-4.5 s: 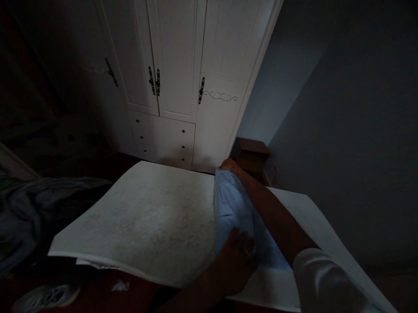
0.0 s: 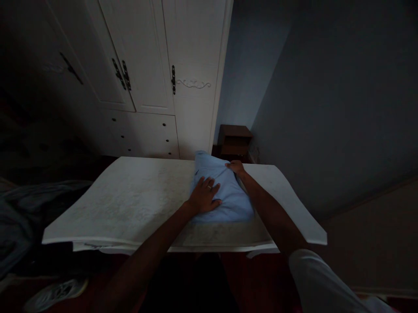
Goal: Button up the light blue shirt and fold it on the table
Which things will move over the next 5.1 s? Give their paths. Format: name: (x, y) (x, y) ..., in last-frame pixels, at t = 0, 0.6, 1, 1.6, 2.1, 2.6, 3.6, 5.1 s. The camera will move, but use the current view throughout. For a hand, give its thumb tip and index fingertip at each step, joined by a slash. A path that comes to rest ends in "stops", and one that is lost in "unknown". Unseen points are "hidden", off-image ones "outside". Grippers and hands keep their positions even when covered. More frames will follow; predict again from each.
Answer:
left hand: (220, 202)/(218, 185) (214, 183)/(209, 172) (215, 190)/(212, 181) (210, 208)/(209, 191) (195, 218)/(190, 200) (187, 217)/(199, 200) (213, 192)/(210, 180) (239, 254)/(247, 230)
right hand: (225, 165)/(226, 168) (204, 157)/(206, 151) (201, 160)/(203, 154) (201, 161)/(204, 155) (203, 167)/(206, 158) (225, 192)/(228, 182) (229, 171)/(229, 172) (228, 163)/(230, 163)

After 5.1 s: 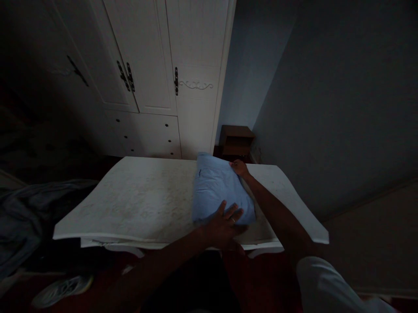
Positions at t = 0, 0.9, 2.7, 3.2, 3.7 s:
left hand: (242, 251)/(250, 228) (214, 224)/(211, 210) (196, 198)/(195, 190) (198, 184)/(194, 186) (207, 181)/(200, 183)
right hand: (231, 163)/(232, 163) (197, 165)/(200, 156) (214, 166)/(219, 159) (242, 175)/(243, 180) unknown

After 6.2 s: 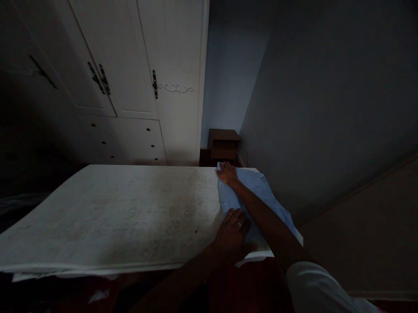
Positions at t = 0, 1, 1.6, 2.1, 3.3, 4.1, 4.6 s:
left hand: (257, 251)/(252, 221) (195, 238)/(198, 220) (162, 231)/(169, 227) (153, 228)/(160, 227) (145, 228)/(153, 220) stops
right hand: (217, 171)/(220, 164) (223, 202)/(230, 186) (266, 216)/(264, 208) (185, 225)/(183, 230) (182, 229)/(182, 235) stops

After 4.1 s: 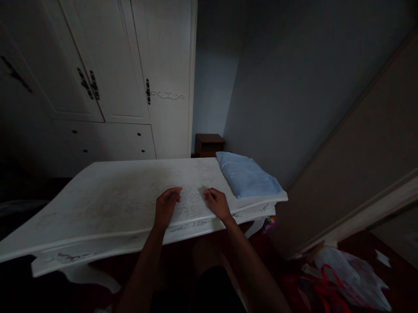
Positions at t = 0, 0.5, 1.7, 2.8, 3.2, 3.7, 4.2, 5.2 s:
light blue shirt: (247, 175) (247, 175) (247, 175) (247, 175) (247, 175) (249, 174) (248, 174) (172, 198)
left hand: (179, 192)/(181, 189) (180, 191)/(181, 189) (250, 192)/(247, 182) (250, 199)/(248, 185) (250, 199)/(248, 185) (236, 181)/(234, 175) (230, 176)/(230, 175) (149, 179)/(161, 177)
right hand: (206, 191)/(204, 198) (205, 192)/(203, 199) (218, 167)/(216, 162) (233, 159)/(233, 157) (248, 157)/(249, 158) (249, 163)/(252, 164) (243, 164)/(242, 160) (161, 192)/(160, 179)

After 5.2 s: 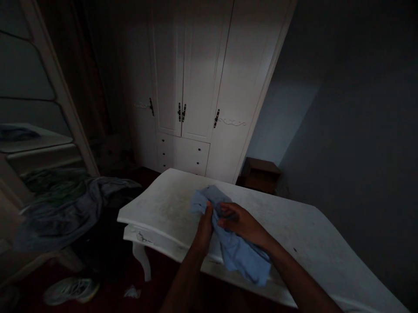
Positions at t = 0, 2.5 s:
light blue shirt: (230, 235) (219, 205)
left hand: (211, 203)/(219, 203) (182, 137)/(181, 137)
right hand: (220, 221)/(218, 205) (252, 145)/(248, 138)

